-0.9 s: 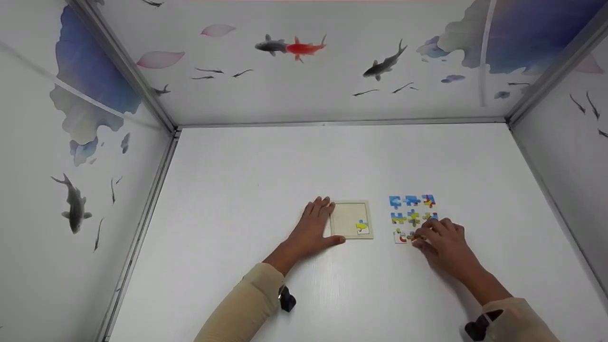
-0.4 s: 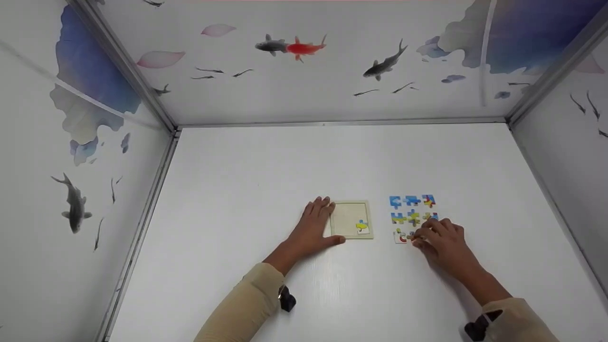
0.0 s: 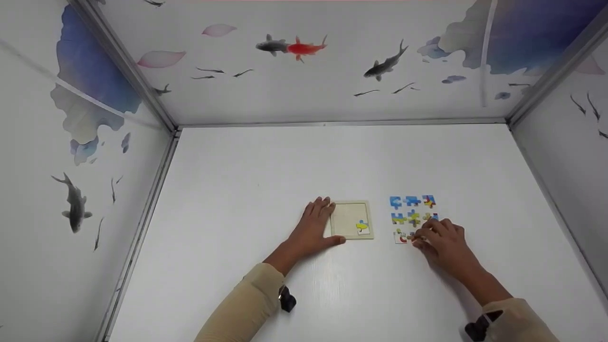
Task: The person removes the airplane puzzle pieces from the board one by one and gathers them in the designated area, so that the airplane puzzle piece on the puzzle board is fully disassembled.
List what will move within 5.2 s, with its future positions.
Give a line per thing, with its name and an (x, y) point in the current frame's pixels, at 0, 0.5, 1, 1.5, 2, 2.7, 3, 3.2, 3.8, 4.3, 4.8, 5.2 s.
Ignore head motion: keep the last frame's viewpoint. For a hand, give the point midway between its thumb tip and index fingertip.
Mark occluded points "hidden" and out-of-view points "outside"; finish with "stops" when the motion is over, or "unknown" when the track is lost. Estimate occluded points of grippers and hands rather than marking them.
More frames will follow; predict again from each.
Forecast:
right hand: (418, 242) (413, 239) (377, 228) (362, 225) (360, 226) (360, 226) (362, 227) (362, 227) (362, 227) (360, 230) stops

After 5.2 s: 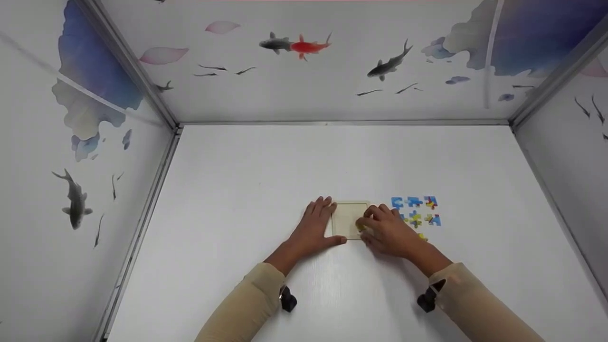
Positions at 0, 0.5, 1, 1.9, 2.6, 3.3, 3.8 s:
yellow and white jigsaw piece: (363, 228) (363, 228) (363, 229) (365, 227) (397, 228) (435, 233) (435, 236)
right hand: (362, 232) (363, 232) (363, 232) (367, 233) (402, 230) (438, 235) (439, 239)

